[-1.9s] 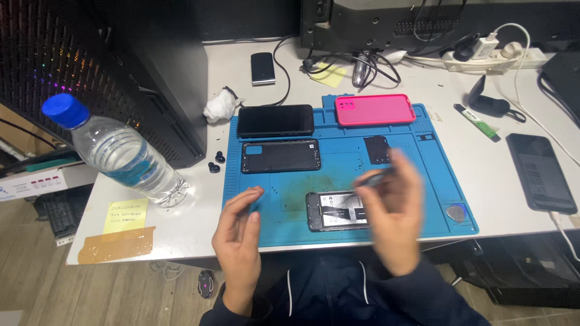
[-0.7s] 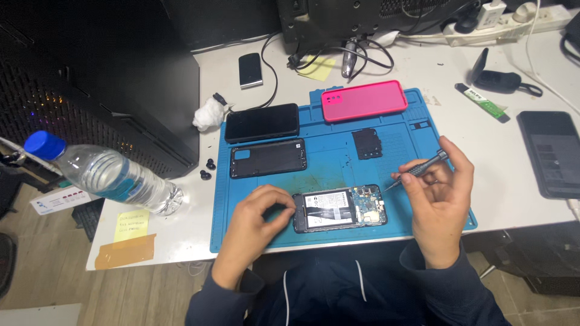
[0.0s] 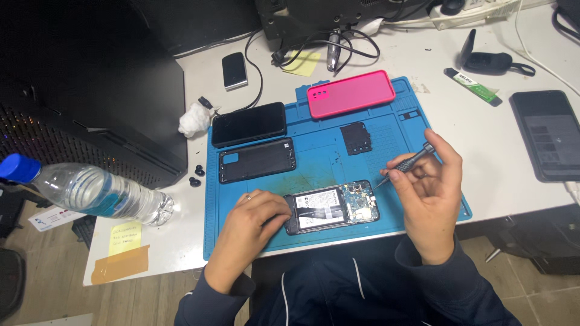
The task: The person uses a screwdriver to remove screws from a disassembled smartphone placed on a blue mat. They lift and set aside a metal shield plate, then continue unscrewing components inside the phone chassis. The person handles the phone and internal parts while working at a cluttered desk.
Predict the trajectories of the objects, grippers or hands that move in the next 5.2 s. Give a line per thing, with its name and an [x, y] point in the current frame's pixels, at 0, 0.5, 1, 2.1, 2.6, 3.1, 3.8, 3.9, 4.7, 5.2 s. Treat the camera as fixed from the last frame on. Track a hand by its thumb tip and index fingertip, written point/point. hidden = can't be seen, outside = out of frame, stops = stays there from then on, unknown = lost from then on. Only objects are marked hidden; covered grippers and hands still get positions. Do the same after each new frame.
silver precision screwdriver: [405, 165] [407, 164] [403, 165] [400, 166] [393, 168] [294, 183] stops
left hand: [287, 217]/[289, 215] [288, 218]/[290, 214] [286, 226]/[290, 216] [285, 226]/[287, 219] [268, 221]/[272, 218] [259, 209]/[263, 198] [267, 209]/[272, 204] stops
right hand: [394, 171]/[427, 133] [394, 172]/[427, 133] [393, 170]/[423, 132] [391, 170]/[421, 134] [385, 172]/[418, 134] [290, 195]/[292, 155] [286, 196]/[286, 157] [287, 196]/[287, 157] [287, 197]/[285, 158] [289, 194]/[289, 155]

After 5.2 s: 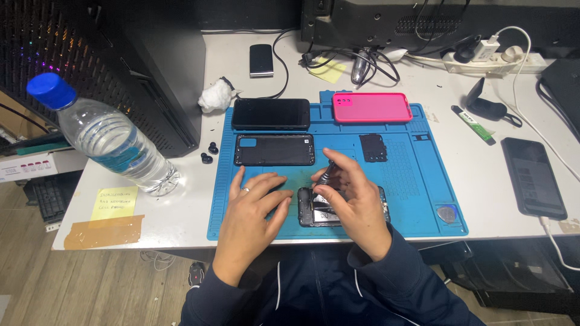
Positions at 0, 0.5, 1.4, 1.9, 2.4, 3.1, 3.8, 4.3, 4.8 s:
silver precision screwdriver: [324, 178] [324, 180] [324, 181] [326, 180] [324, 181] [315, 188] [312, 192] [316, 192] [319, 191]
left hand: [290, 201]/[293, 195] [290, 200]/[293, 195] [299, 215]/[304, 209] [299, 214]/[302, 210] stops
right hand: [318, 188]/[327, 150] [316, 191]/[325, 152] [316, 189]/[324, 153] [317, 188]/[329, 152] [316, 190]/[324, 155] [318, 195]/[307, 171] [313, 197]/[308, 173] [307, 195]/[314, 168] [320, 197]/[313, 171]

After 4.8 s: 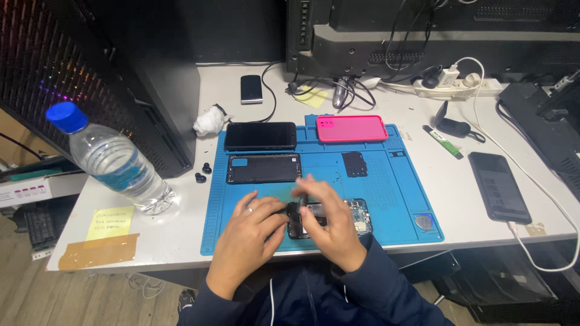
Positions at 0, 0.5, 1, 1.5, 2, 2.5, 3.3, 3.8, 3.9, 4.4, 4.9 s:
silver precision screwdriver: [302, 201] [296, 206] [297, 203] [299, 202] [304, 200] [308, 195] [406, 184] stops
left hand: [285, 224]/[286, 223] [285, 225]/[287, 225] [284, 226]/[290, 219] [245, 200]/[254, 195] [239, 201]/[250, 196] [235, 201]/[246, 197] [249, 201]/[255, 193] [253, 200]/[249, 201] [252, 203]/[250, 202] [287, 232]/[289, 232] [292, 235]/[292, 232]
right hand: [303, 206]/[296, 183] [295, 210]/[293, 190] [295, 209]/[295, 180] [294, 208]/[295, 180] [296, 207]/[305, 178] [303, 203]/[314, 171] [411, 179]/[430, 159] stops

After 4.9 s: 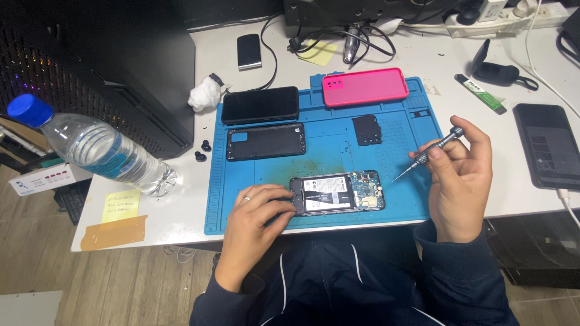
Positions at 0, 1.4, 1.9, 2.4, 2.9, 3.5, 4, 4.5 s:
left hand: [294, 212]/[294, 210] [259, 195]/[260, 182] [255, 182]/[259, 180] [256, 176]/[256, 181] [300, 209]/[301, 208] [304, 213]/[303, 212] stops

